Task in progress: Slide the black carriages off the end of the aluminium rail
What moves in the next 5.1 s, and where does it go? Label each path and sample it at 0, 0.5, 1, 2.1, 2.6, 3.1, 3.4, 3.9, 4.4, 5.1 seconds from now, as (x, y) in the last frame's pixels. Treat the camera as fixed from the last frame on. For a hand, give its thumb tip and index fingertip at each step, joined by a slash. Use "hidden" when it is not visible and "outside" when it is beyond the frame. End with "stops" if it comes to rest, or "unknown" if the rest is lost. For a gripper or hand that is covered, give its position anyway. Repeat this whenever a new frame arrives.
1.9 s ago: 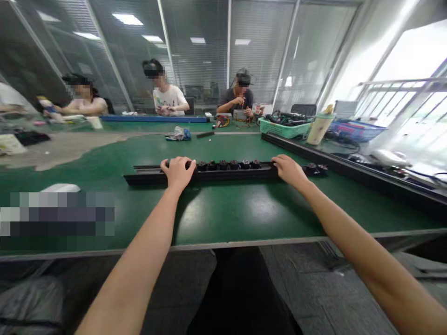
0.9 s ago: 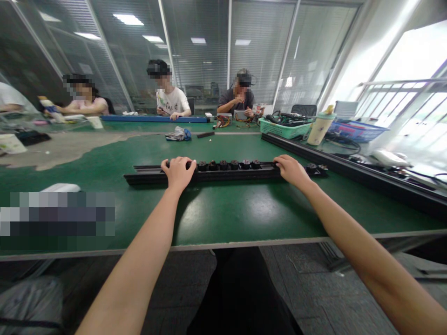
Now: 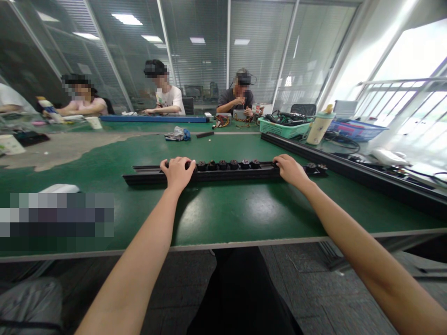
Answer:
black carriage: (279, 166) (279, 166) (280, 166) (283, 165) (284, 165) (285, 165) (286, 165) stops
right hand: (278, 165)/(270, 164) (280, 166)/(270, 164) (281, 165)/(273, 164) (285, 166)/(276, 164) (288, 166)/(278, 164) (287, 166)/(278, 164) (288, 166)/(279, 164) stops

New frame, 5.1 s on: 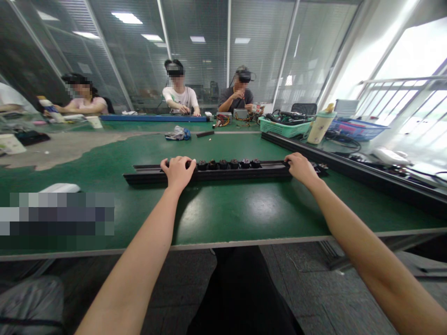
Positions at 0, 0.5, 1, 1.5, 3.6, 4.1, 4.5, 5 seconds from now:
black carriage: (289, 165) (289, 165) (290, 164) (292, 164) hidden (326, 171) stops
right hand: (291, 165)/(282, 163) (291, 165)/(282, 163) (292, 165)/(284, 163) (295, 165)/(285, 163) (313, 163)/(310, 164) (256, 164)/(248, 158) (251, 163)/(245, 162) (252, 163)/(246, 163)

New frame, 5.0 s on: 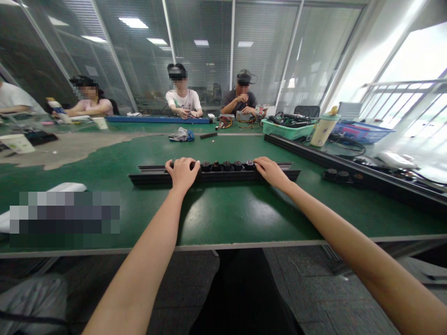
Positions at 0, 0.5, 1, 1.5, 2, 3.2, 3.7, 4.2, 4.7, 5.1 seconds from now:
black carriage: (260, 167) (260, 167) (261, 167) (262, 167) (263, 167) (265, 167) (268, 166) stops
right hand: (255, 165)/(250, 165) (256, 165)/(249, 164) (258, 165)/(252, 164) (258, 165)/(253, 164) (259, 165)/(253, 165) (262, 165)/(255, 164) stops

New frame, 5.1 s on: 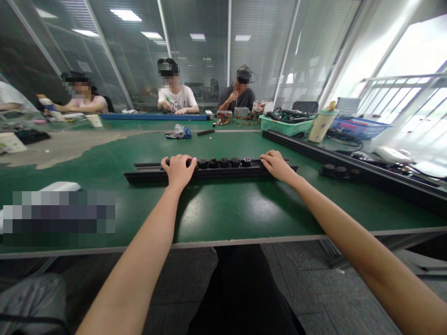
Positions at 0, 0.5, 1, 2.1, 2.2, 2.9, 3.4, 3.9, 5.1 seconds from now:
right hand: (262, 160)/(256, 161) (261, 161)/(256, 161) (262, 161)/(257, 161) (261, 161)/(256, 162) (261, 161)/(256, 162) (263, 161)/(258, 162) (264, 161)/(260, 161) (265, 161)/(259, 161) (270, 160)/(266, 161)

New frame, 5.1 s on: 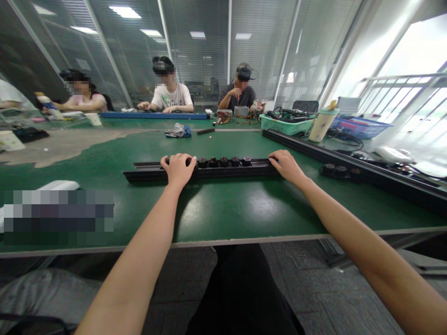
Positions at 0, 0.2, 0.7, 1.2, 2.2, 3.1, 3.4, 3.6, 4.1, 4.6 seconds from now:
black carriage: (275, 161) (275, 161) (276, 161) (278, 161) (281, 160) (285, 160) (286, 160) (287, 160) (289, 159) (292, 159)
right hand: (270, 160)/(266, 161) (270, 159)/(267, 161) (270, 160)/(267, 161) (273, 160)/(270, 161) (276, 160)/(272, 160) (281, 160)/(277, 160) (281, 159)/(278, 160) (282, 160)/(278, 160) (284, 159)/(281, 160) (287, 159)/(283, 159)

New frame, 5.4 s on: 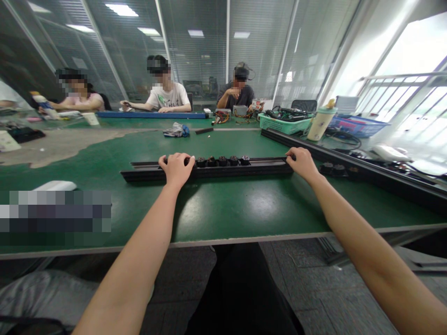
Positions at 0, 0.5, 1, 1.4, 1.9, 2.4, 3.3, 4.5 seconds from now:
black carriage: (293, 158) (295, 157) (307, 162) (318, 167) stops

